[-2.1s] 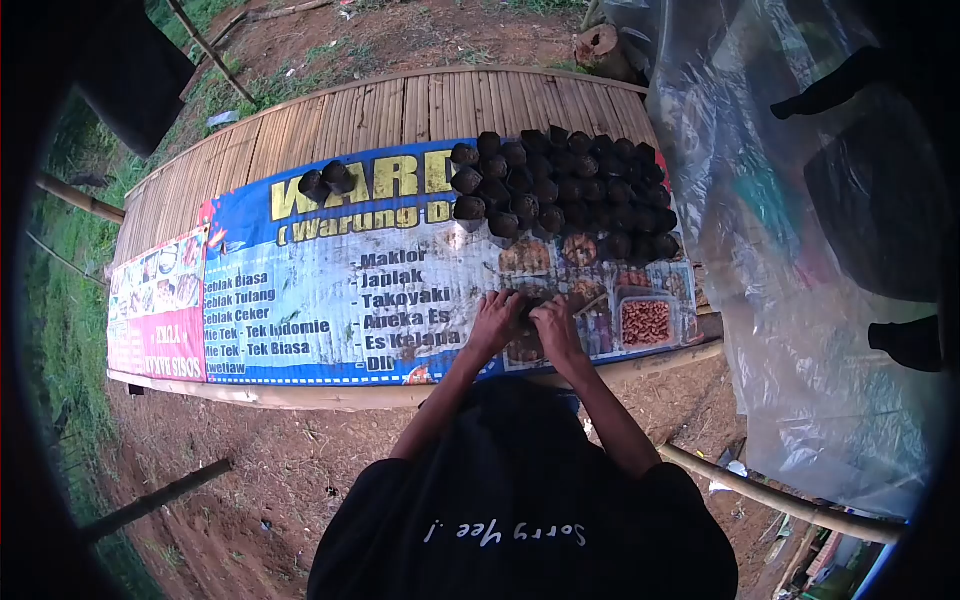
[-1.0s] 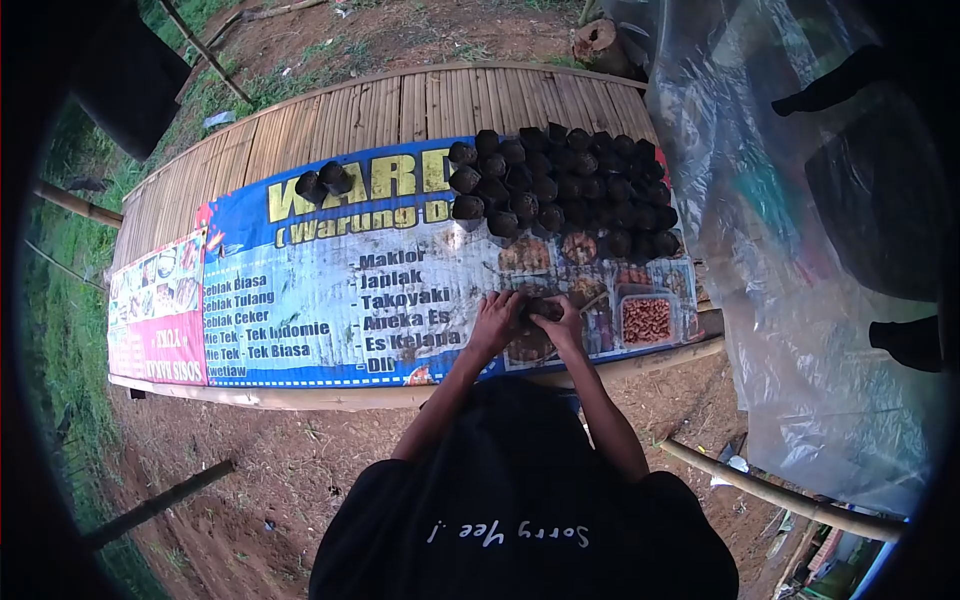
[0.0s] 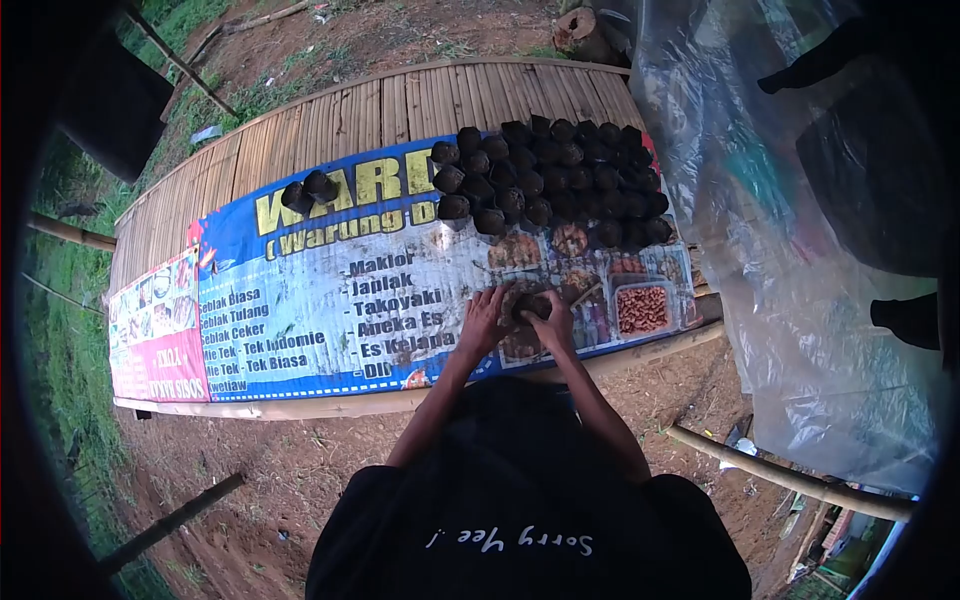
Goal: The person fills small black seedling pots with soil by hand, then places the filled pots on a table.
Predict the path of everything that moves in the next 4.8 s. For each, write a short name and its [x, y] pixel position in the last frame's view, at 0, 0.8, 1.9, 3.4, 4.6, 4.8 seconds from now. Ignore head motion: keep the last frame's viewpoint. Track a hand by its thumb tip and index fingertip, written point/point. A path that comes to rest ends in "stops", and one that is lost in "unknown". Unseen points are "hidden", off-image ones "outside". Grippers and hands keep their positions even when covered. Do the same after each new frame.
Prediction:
small black seedling pot: [533, 307] [526, 314] [512, 316] [511, 325] [517, 319] [517, 317]
left hand: [513, 327]/[511, 284] [512, 313]/[503, 317] [501, 314]/[492, 316] [494, 323]/[489, 321] [501, 318]/[496, 317] [501, 317]/[496, 316]
right hand: [524, 313]/[539, 295] [537, 300]/[540, 297] [530, 314]/[534, 315] [527, 320]/[531, 318] [529, 320]/[537, 320] [531, 320]/[539, 321]

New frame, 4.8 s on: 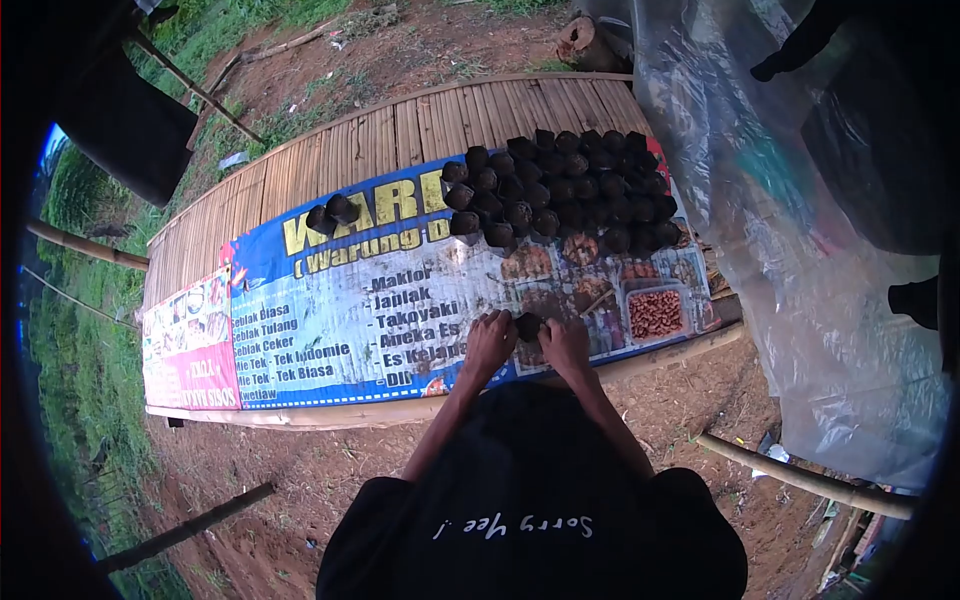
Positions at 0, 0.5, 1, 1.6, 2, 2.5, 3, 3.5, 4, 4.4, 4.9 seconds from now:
small black seedling pot: [528, 325] [533, 331] [533, 332] [529, 329] [529, 331] [529, 326] [531, 332] [532, 322] [539, 303] stops
left hand: [512, 326]/[507, 324] [502, 322]/[494, 315] [517, 328]/[511, 328] [515, 330]/[511, 327] [515, 331]/[510, 329] [514, 329]/[509, 328] [520, 332]/[511, 330] [517, 321]/[510, 318] [524, 303]/[516, 299] [529, 291]/[517, 287] [525, 304]/[520, 298]
right hand: [542, 328]/[551, 328] [553, 326]/[556, 333] [539, 336]/[547, 343] [542, 333]/[549, 339] [544, 333]/[549, 337] [542, 331]/[547, 334] [546, 336]/[553, 341] [546, 320]/[551, 323] [555, 302]/[562, 305] [550, 301]/[563, 312] [552, 308]/[560, 312]

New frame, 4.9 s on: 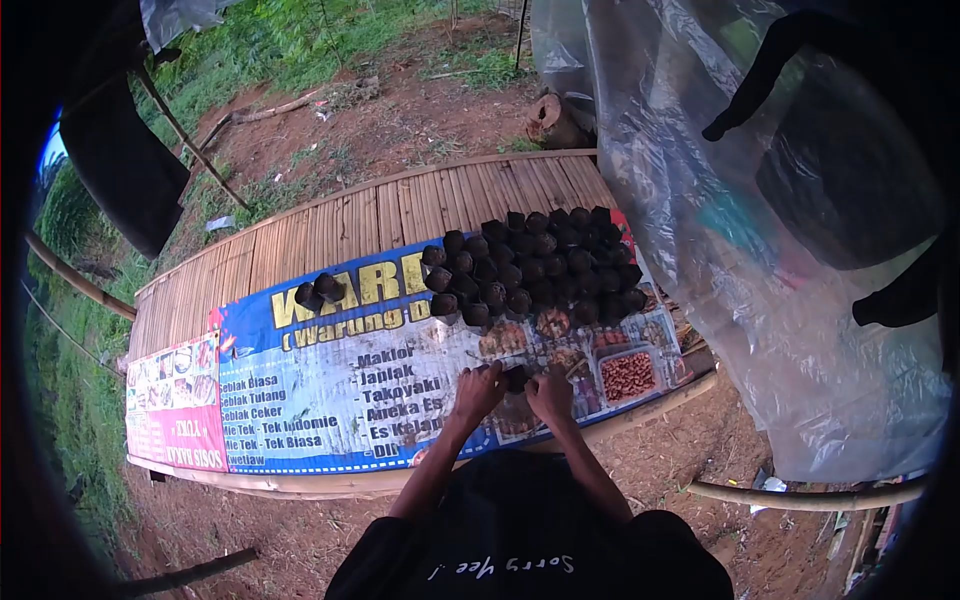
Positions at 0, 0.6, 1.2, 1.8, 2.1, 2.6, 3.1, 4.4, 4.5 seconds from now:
small black seedling pot: [514, 379] [517, 388] [510, 387] [506, 389] [506, 391] [508, 391] [502, 394] [509, 399] [510, 400]
left hand: [503, 377]/[498, 372] [508, 384]/[500, 375] [500, 387]/[492, 383] [496, 390]/[488, 385] [496, 390]/[482, 384] [495, 391]/[491, 385] [493, 399]/[483, 393] [500, 396]/[485, 393] [502, 396]/[488, 393]
right hand: [528, 379]/[536, 383] [520, 393]/[530, 399] [522, 385]/[529, 389] [517, 386]/[526, 390] [517, 389]/[527, 394] [519, 392]/[526, 396] [513, 395]/[524, 399] [520, 395]/[530, 403] [517, 398]/[529, 405]

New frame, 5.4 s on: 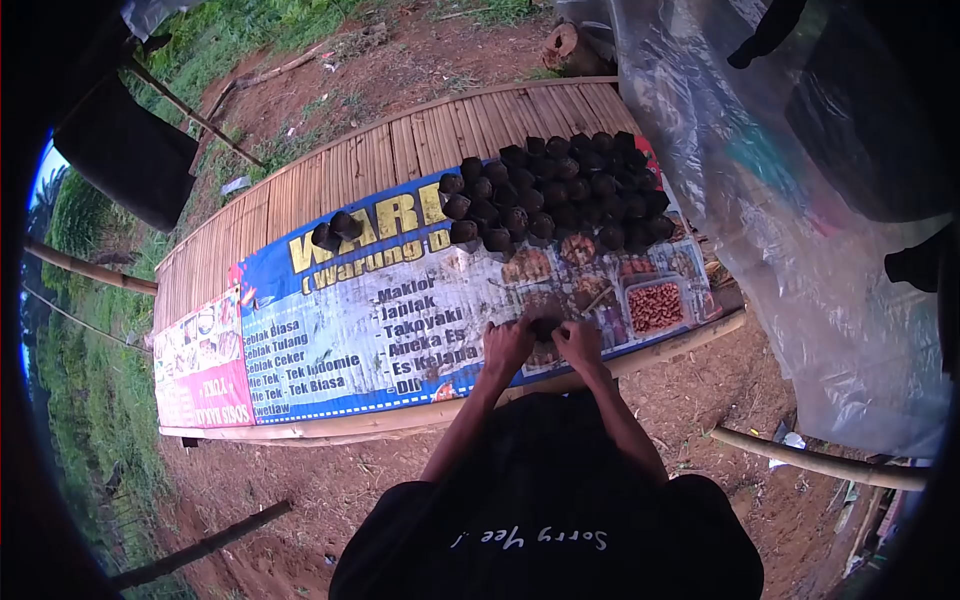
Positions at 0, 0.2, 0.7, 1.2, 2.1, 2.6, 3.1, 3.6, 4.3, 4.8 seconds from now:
small black seedling pot: [545, 328] [541, 330] [544, 328] [542, 333] [543, 335] [543, 343] stops
left hand: [529, 332]/[526, 325] [529, 326]/[520, 324] [530, 331]/[526, 327] [532, 339]/[519, 335] [531, 339]/[525, 338] [530, 345]/[520, 345] [522, 350]/[516, 353] [523, 347]/[520, 352] [522, 350]/[517, 351] [523, 347]/[518, 342]

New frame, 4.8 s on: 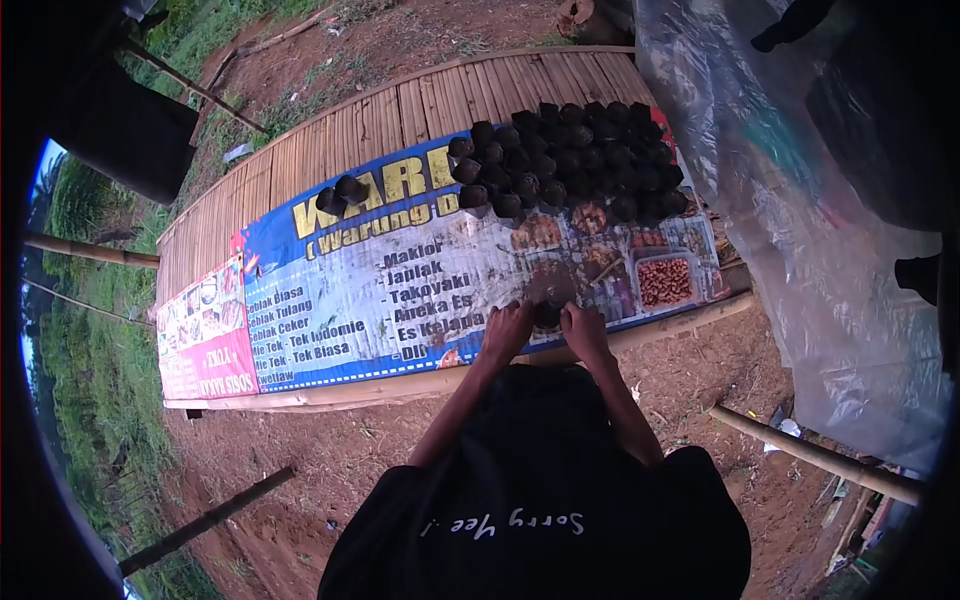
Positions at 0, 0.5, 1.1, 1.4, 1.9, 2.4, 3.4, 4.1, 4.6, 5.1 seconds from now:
small black seedling pot: [547, 313] [537, 306] [537, 307] [529, 304] [532, 303] [529, 300] [527, 312] [407, 281] [321, 251] [305, 213]
left hand: [531, 315]/[526, 310] [521, 305]/[518, 302] [522, 316]/[519, 294] [513, 312]/[512, 292] [513, 315]/[514, 291] [511, 300]/[506, 295] [496, 318]/[495, 309] [400, 299]/[394, 283] [329, 267]/[316, 253] [317, 229]/[302, 217]
right hand: [561, 313]/[568, 312] [553, 308]/[560, 308] [539, 322]/[545, 294] [529, 315]/[535, 287] [531, 318]/[544, 291] [546, 302]/[555, 299] [546, 312]/[547, 308] [414, 298]/[419, 269] [331, 263]/[335, 243] [328, 241]/[327, 227]

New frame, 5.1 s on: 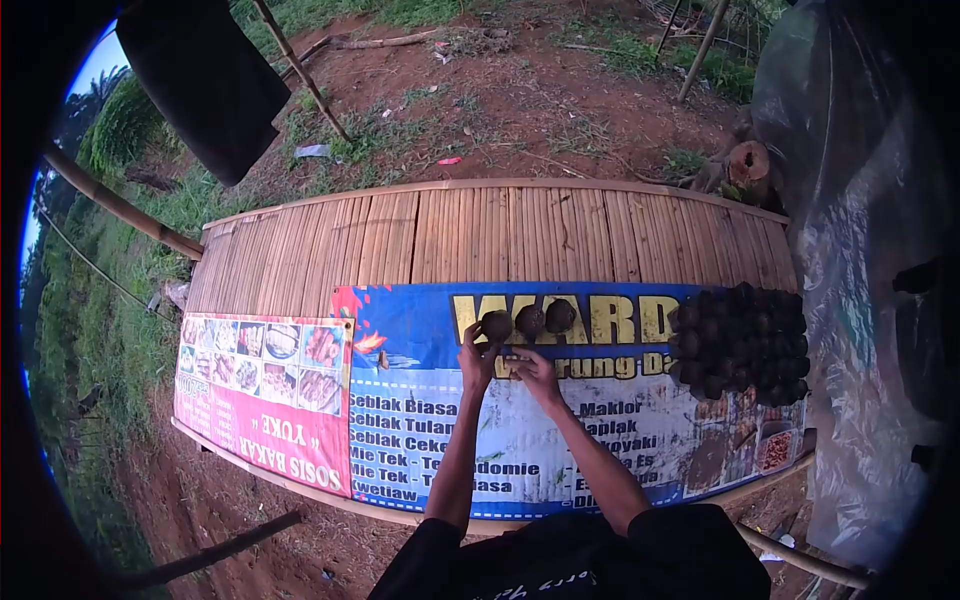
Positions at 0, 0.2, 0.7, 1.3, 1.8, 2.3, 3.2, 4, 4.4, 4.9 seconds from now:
small black seedling pot: [766, 394] [766, 394] [766, 394] [766, 394] [766, 390] [734, 429] [728, 451] stops
left hand: [498, 345]/[478, 322] [501, 343]/[480, 317] [575, 450]/[557, 464] [679, 472]/[671, 455] [729, 461]/[719, 443] [743, 433]/[728, 430] [725, 455]/[722, 455] stops
right hand: [515, 367]/[514, 347] [546, 377]/[545, 364] [647, 455]/[645, 462] [765, 418]/[761, 418] [773, 394]/[768, 399] [736, 431]/[727, 436] [736, 446]/[736, 444] [741, 453]/[741, 450] [748, 451]/[746, 451] [777, 447]/[786, 439]

